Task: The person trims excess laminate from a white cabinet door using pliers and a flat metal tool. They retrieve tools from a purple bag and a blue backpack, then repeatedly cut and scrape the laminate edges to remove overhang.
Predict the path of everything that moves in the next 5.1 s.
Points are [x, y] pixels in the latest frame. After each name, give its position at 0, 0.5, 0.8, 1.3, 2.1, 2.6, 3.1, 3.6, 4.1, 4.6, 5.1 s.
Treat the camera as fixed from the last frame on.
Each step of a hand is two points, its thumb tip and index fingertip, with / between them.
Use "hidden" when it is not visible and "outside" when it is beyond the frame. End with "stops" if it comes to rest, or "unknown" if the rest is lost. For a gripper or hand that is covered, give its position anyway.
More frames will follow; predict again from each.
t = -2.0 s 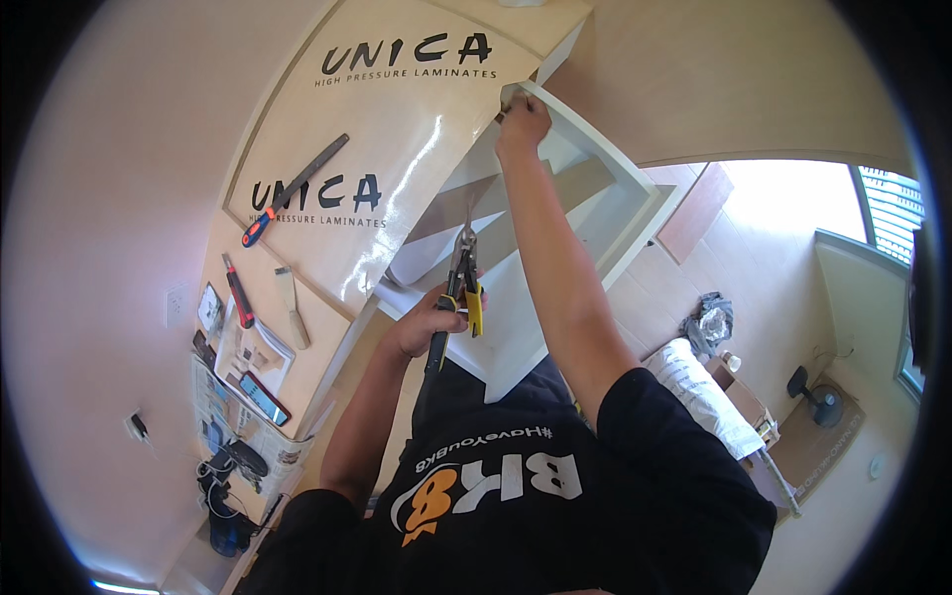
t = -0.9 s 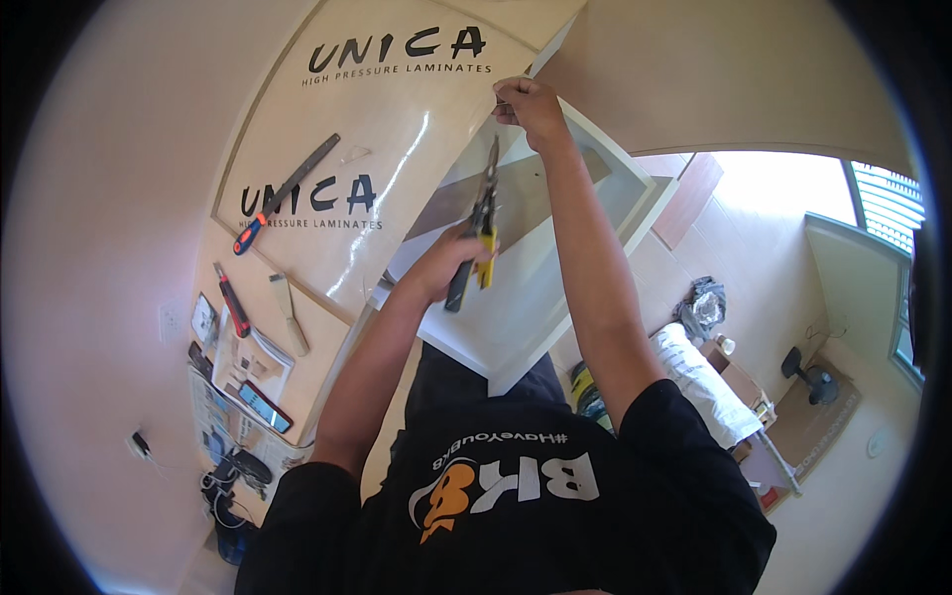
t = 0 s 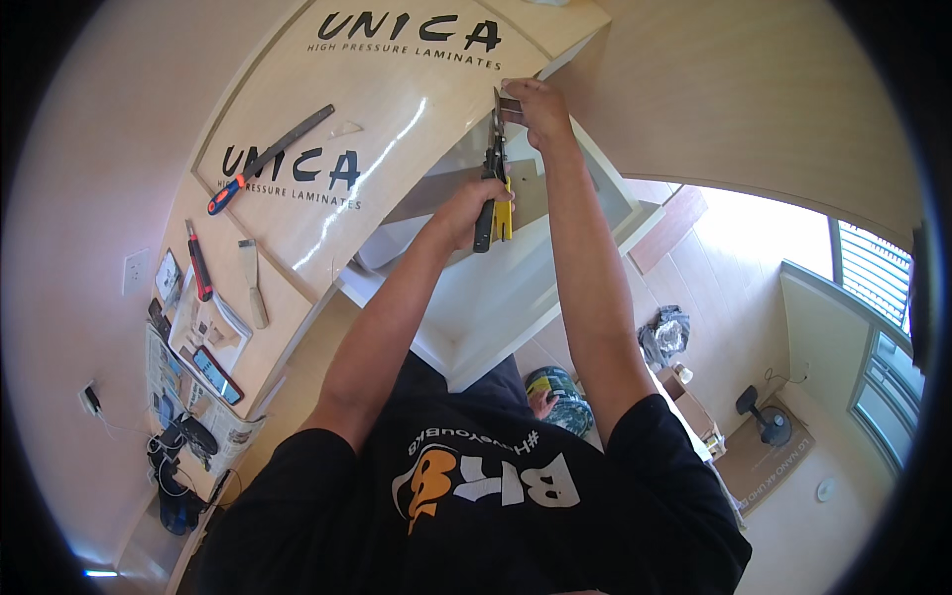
yellow and black tin snips: [495, 170] [491, 169] [491, 170] [506, 174] [444, 230] [365, 210] [263, 95] stops
left hand: [506, 192]/[513, 172] [501, 193]/[505, 172] [503, 195]/[506, 176] [511, 202]/[524, 180] [430, 290]/[464, 242] [371, 255]/[367, 218] [267, 128]/[248, 84] [272, 133]/[249, 93] [261, 188]/[236, 154] [264, 189]/[237, 158] [254, 189]/[244, 178]
right hand: [504, 81]/[499, 84] [503, 81]/[499, 87] [503, 82]/[500, 86] [504, 82]/[499, 88] [502, 80]/[499, 80] [500, 81]/[494, 83] [508, 85]/[511, 89] [551, 120]/[545, 112] [522, 87]/[523, 91] [514, 80]/[513, 80] [511, 82]/[512, 78]

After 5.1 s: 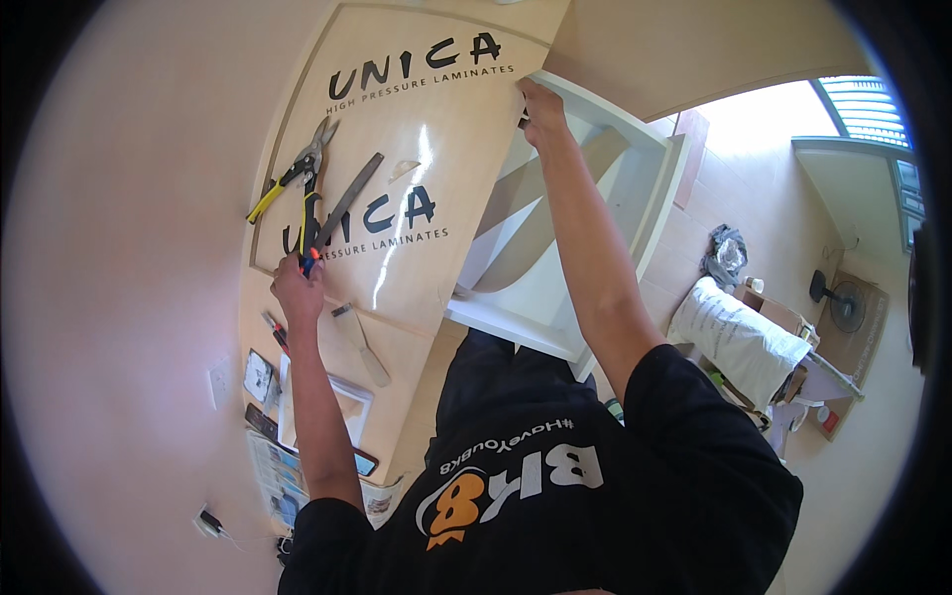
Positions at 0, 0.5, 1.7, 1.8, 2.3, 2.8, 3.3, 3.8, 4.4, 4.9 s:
flat metal file with orange and blue handle: [341, 210] [362, 219] [498, 95] [498, 90] [500, 97] [509, 70] [495, 106] [524, 103] [502, 113] [500, 120]
left hand: [319, 264]/[304, 258] [332, 268]/[322, 257] [435, 123]/[438, 109] [432, 118]/[439, 103] [432, 133]/[437, 119] [441, 93]/[451, 78] [444, 128]/[444, 112] [477, 140]/[477, 124] [426, 165]/[429, 143] [431, 168]/[437, 147]
right hand: [516, 82]/[513, 78] [520, 90]/[514, 86] [513, 70]/[510, 81] [513, 71]/[510, 81] [512, 77]/[510, 87] [545, 88]/[537, 85] [508, 103]/[512, 78] [528, 91]/[524, 83] [499, 103]/[493, 105] [496, 93]/[488, 101]

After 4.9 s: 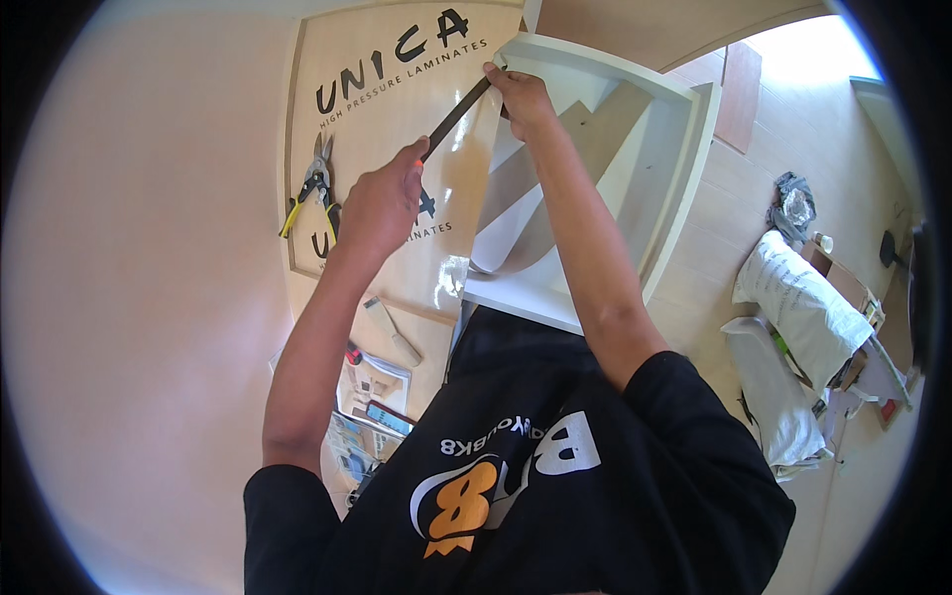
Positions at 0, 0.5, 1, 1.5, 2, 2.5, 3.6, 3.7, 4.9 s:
flat metal file with orange and blue handle: [446, 128] [447, 116] [455, 139] [447, 133] [478, 129] [446, 155] [476, 157] [475, 150] [434, 205]
narrow laminate offcut strip: hidden hidden hidden hidden hidden hidden [491, 153] [491, 150] [475, 192]
left hand: [415, 172]/[420, 147] [423, 157]/[425, 134] [435, 191]/[435, 157] [419, 171]/[422, 136] [462, 177]/[461, 143] [420, 208]/[424, 170] [455, 202]/[457, 167] [451, 201]/[453, 165] [410, 248]/[415, 213]
right hand: [487, 64]/[485, 72] [495, 51]/[483, 58] [484, 73]/[478, 73] [489, 57]/[483, 60] [506, 66]/[498, 69] [476, 90]/[474, 92] [507, 94]/[515, 93] [509, 93]/[520, 91] [467, 137]/[484, 115]

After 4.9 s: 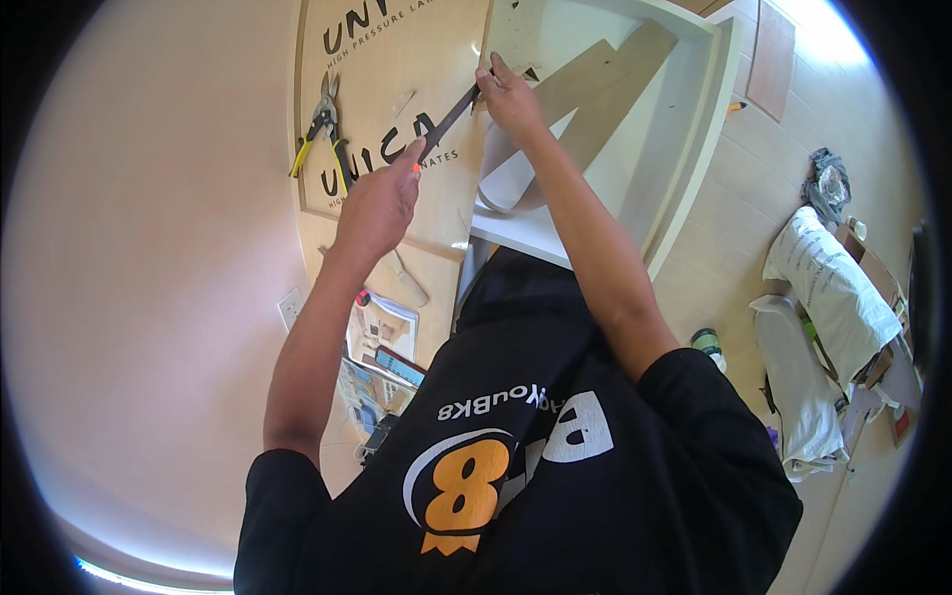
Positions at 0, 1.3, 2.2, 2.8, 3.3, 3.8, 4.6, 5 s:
flat metal file with orange and blue handle: [440, 131] [475, 124] [481, 145] [467, 175] [441, 210] [466, 198] [434, 239] [453, 227]
narrow laminate offcut strip: [489, 126] [506, 112] [511, 129] [525, 113] [525, 123] [528, 117] [518, 142] [523, 138]
left hand: [414, 175]/[421, 141] [458, 157]/[461, 128] [454, 196]/[457, 162] [447, 229]/[447, 197] [422, 262]/[422, 227] [447, 240]/[448, 209] [416, 285]/[417, 256] [437, 264]/[439, 236]
right hand: [478, 70]/[498, 51] [517, 61]/[524, 49] [520, 91]/[525, 75] [496, 121]/[500, 105] [477, 147]/[483, 128] [501, 130]/[507, 111] [468, 177]/[477, 158] [488, 164]/[497, 148]

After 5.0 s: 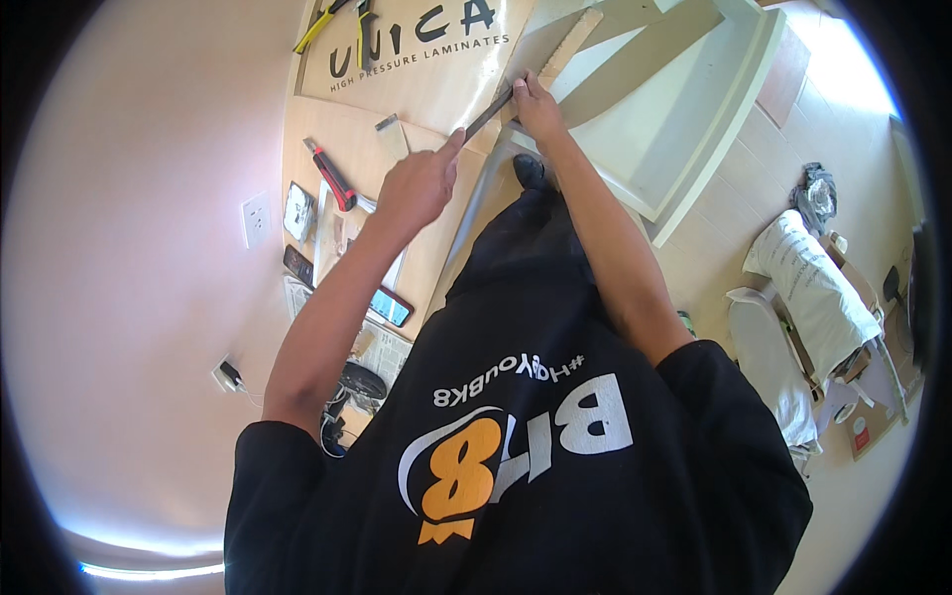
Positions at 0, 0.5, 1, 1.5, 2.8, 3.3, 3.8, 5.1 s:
flat metal file with orange and blue handle: [479, 122] [446, 143] [470, 135] [407, 137] [416, 159] [417, 141] [430, 142] [356, 100]
narrow laminate offcut strip: [556, 62] [551, 66] [555, 58] [553, 69] [547, 77] [547, 75] [545, 81] [604, 62]
left hand: [452, 160]/[458, 131] [411, 186]/[421, 154] [441, 162]/[452, 137] [360, 173]/[375, 140] [389, 183]/[404, 157] [381, 149]/[393, 131] [402, 142]/[421, 132] [336, 165]/[340, 133]
right hand: [517, 78]/[524, 70] [493, 99]/[502, 105] [505, 100]/[510, 103] [517, 135]/[519, 110] [469, 126]/[469, 136] [476, 119]/[479, 128] [477, 130]/[482, 139] [557, 79]/[552, 75]

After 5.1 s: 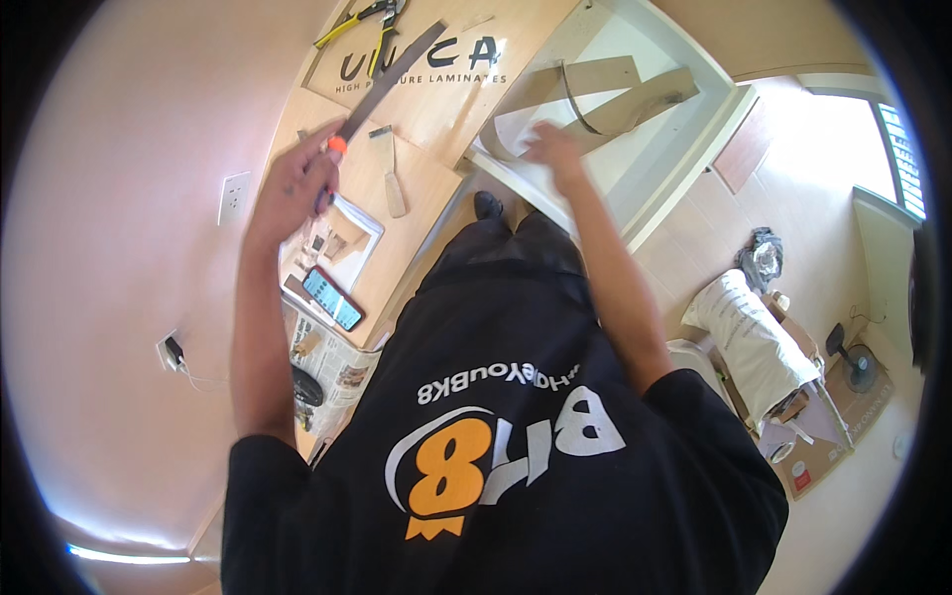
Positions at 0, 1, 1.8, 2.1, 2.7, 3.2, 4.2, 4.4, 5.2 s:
flat metal file with orange and blue handle: [369, 101] [392, 161] [540, 256] [559, 301] [566, 336] [623, 343] [625, 365] [628, 358] [652, 347]
left hand: [338, 153]/[344, 127] [372, 214]/[379, 187] [538, 304]/[534, 291] [561, 345]/[558, 336] [580, 374]/[576, 366] [653, 377]/[643, 368] [654, 394]/[643, 386] [657, 390]/[647, 382] [683, 372]/[673, 365]
right hand: [538, 122]/[533, 118] [502, 62]/[530, 56] [654, 176]/[655, 159] [663, 214]/[651, 181] [638, 190]/[625, 154] [530, 184]/[511, 149] [475, 124]/[462, 121] [474, 128]/[471, 124] [449, 166]/[446, 165]

